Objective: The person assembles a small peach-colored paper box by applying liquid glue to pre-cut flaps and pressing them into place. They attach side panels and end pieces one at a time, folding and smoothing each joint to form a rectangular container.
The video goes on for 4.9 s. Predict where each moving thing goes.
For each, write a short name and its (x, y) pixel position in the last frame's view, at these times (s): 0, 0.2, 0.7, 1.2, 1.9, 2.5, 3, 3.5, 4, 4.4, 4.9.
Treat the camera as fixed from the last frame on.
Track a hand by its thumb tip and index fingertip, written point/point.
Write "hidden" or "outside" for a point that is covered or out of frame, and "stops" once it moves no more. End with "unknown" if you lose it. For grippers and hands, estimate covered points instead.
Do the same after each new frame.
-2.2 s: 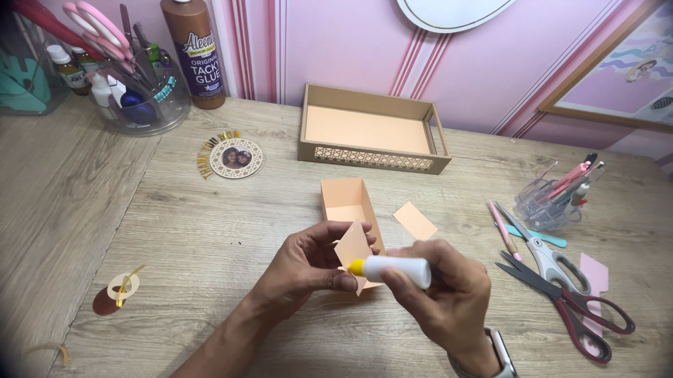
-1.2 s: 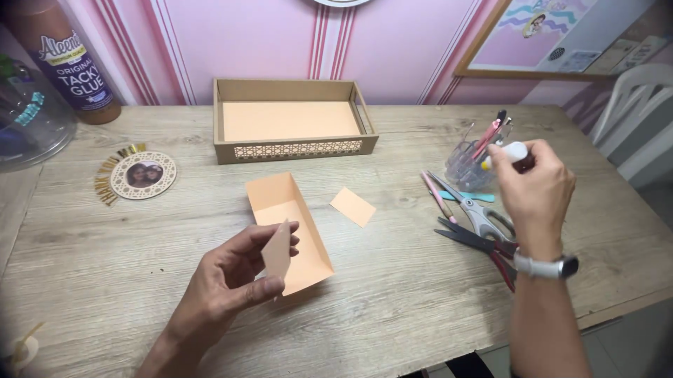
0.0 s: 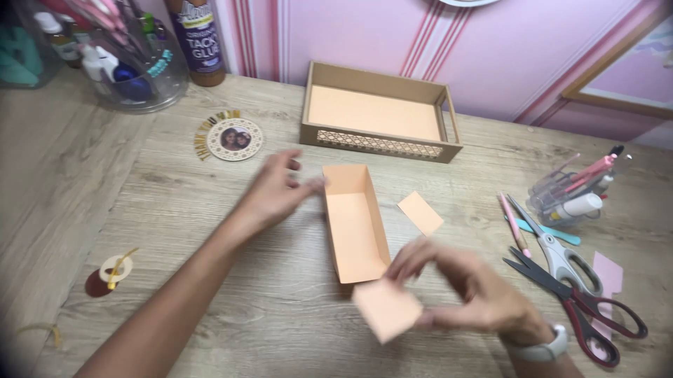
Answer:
peach paper box: (355, 224) (358, 225) (372, 229) (370, 225) (377, 219) (377, 217) (376, 217) (373, 219) (373, 223) stops
squarish peach paper panel: (386, 309) (364, 328) (379, 308) (366, 280) stops
left hand: (323, 181)/(301, 150) (343, 189)/(333, 182) (357, 252)/(351, 181) (355, 248)/(348, 176) (355, 249)/(353, 182) (355, 249)/(354, 182) (355, 249)/(352, 183) (355, 250)/(352, 184) (364, 247)/(326, 178) (365, 316)/(349, 288) (360, 304)/(351, 287)
right hand: (419, 321)/(404, 284) (390, 341)/(375, 305) (404, 321)/(390, 296) (387, 301)/(381, 285) (386, 295)/(369, 271) (384, 294)/(368, 272) (388, 311)/(371, 275) (376, 314)/(365, 283) (377, 314)/(365, 283) (383, 316)/(374, 283) (397, 307)/(384, 279)

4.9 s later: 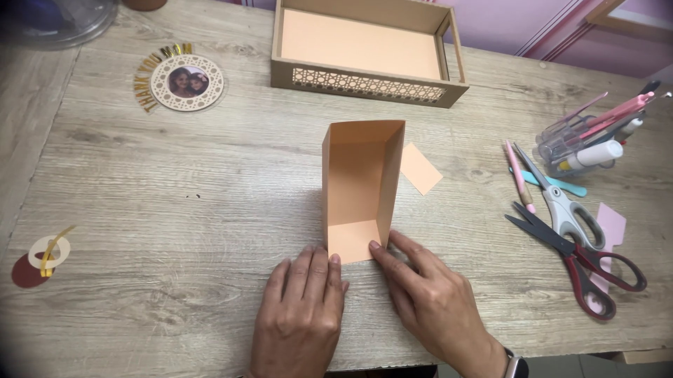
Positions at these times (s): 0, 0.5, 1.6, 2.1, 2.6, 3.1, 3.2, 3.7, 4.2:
left hand: (347, 277)/(335, 257) (343, 276)/(335, 255) (352, 296)/(371, 259) (358, 296)/(370, 259) (360, 297)/(370, 259) (367, 337)/(344, 308) (371, 332)/(344, 285) (365, 299)/(340, 255) (352, 298)/(355, 256)
right hand: (388, 275)/(373, 246) (392, 266)/(370, 244) (386, 250)/(389, 192) (385, 252)/(387, 199) (385, 251)/(387, 200) (387, 252)/(388, 201) (386, 252)/(387, 202) (364, 303)/(347, 260) (378, 309)/(370, 261)

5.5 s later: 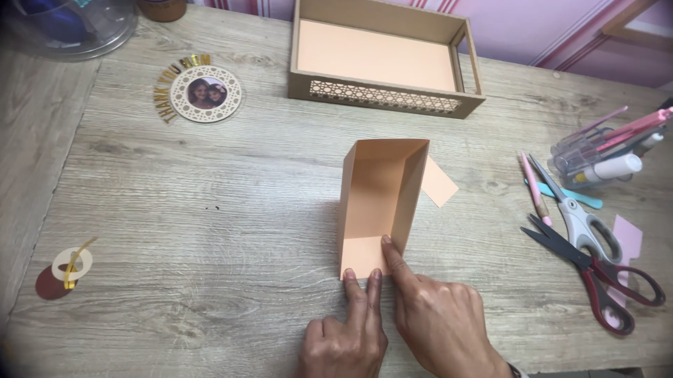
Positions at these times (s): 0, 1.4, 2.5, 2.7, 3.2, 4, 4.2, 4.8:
small white glue bottle with yellow tip: (611, 169) (611, 169) (611, 169) (611, 169) (629, 163) (449, 281) (446, 267) (421, 281)
peach paper box: (379, 205) (355, 249) (359, 201) stops
rectangular peach paper panel: (439, 183) hidden (447, 203) (442, 242) (377, 209) (369, 237) (369, 239) (368, 232)
left hand: (370, 310)/(375, 270) (328, 334)/(333, 313) (423, 289)/(398, 236) (444, 264)/(434, 217) (376, 257)/(382, 162) (350, 270)/(368, 160) (351, 270)/(368, 161) (353, 264)/(364, 157)
right hand: (397, 284)/(385, 239) (393, 197)/(386, 188) (442, 218)/(470, 180) (424, 253)/(456, 214) (606, 152)/(646, 162) (433, 291)/(450, 268) (434, 275)/(443, 255) (409, 291)/(420, 267)

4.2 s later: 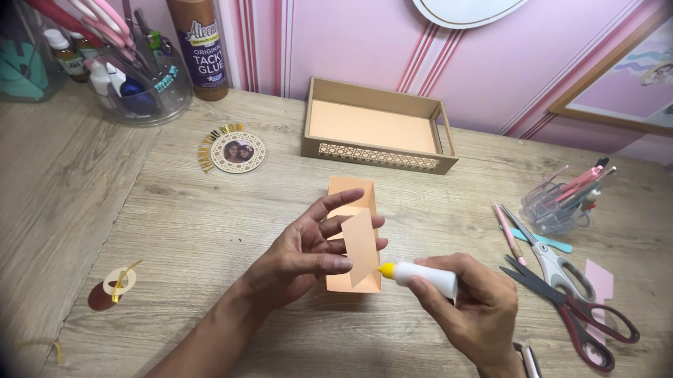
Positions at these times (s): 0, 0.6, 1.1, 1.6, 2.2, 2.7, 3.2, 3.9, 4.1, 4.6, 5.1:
small white glue bottle with yellow tip: (422, 277) (400, 286) (397, 280) (400, 268) (406, 257) (412, 249) (424, 242) (425, 261) (427, 247) (423, 277) (424, 267)
rectangular peach paper panel: (360, 247) (359, 242) (359, 240) (361, 242) (368, 260) (370, 262) (372, 263) (370, 258) (371, 259) (364, 249) (365, 249)
left hand: (346, 268)/(360, 195) (348, 265)/(358, 192) (348, 265)/(358, 203) (350, 266)/(365, 207) (357, 278)/(375, 220) (360, 281)/(377, 224) (361, 285)/(380, 227) (358, 281)/(376, 222) (358, 280)/(376, 222) (352, 274)/(369, 210) (352, 273)/(369, 210)
right hand: (411, 282)/(419, 268) (391, 292)/(400, 274) (387, 286)/(397, 267) (390, 276)/(400, 257) (393, 264)/(403, 244) (401, 252)/(409, 237) (413, 245)/(424, 233) (416, 261)/(423, 256) (417, 249)/(425, 240) (413, 278)/(418, 271) (413, 269)/(423, 259)

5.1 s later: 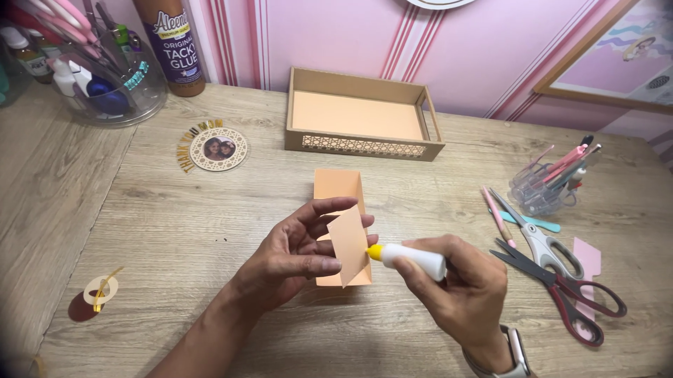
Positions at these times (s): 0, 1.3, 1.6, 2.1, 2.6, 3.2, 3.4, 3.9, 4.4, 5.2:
small white glue bottle with yellow tip: (409, 259) (554, 195) stops
rectangular peach paper panel: (348, 245) (353, 248) (353, 248) (353, 229) (351, 234) (351, 235) (350, 233) (354, 223) (357, 221) (380, 241)
left hand: (336, 271)/(351, 204) (347, 267)/(367, 210) (350, 266)/(367, 218) (496, 367)/(518, 342) (498, 371)/(529, 346) outside/(508, 363) outside/(481, 345) outside/(507, 353) outside/(525, 326) (320, 225)/(285, 178)
right hand: (398, 262)/(409, 251) (364, 268)/(363, 237) (360, 264)/(364, 237) (379, 231)/(369, 228) (378, 232)/(369, 231) (378, 233)/(365, 233) (378, 233)/(366, 231) (375, 232)/(371, 220) (382, 227)/(376, 218) (387, 268)/(391, 220)

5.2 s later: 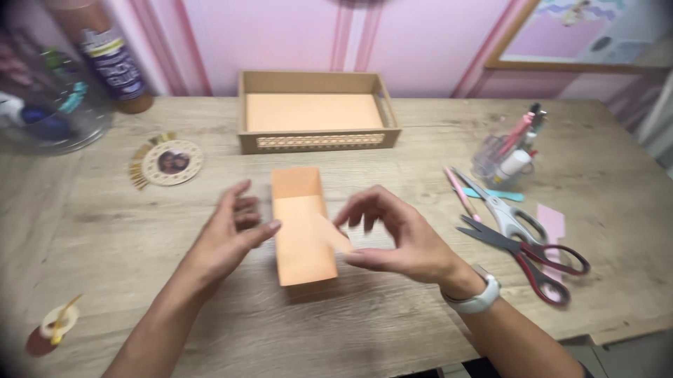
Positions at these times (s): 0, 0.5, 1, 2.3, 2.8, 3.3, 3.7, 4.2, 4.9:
rectangular peach paper panel: (332, 234) (318, 270) (314, 303) (302, 281) (302, 280) (301, 280) (301, 279) (308, 279) (307, 278)
left hand: (279, 226)/(243, 184) (288, 252)/(272, 197) (286, 276)/(285, 198) (284, 287)/(290, 210) (288, 289)/(284, 199) (287, 287)/(276, 194) stops
right hand: (342, 260)/(341, 212) (337, 293)/(324, 252) (332, 323)/(321, 281) (315, 297)/(317, 285) (315, 296)/(317, 286) (317, 296)/(315, 282) (319, 298)/(312, 278) (335, 314)/(323, 282) (329, 312)/(324, 280)

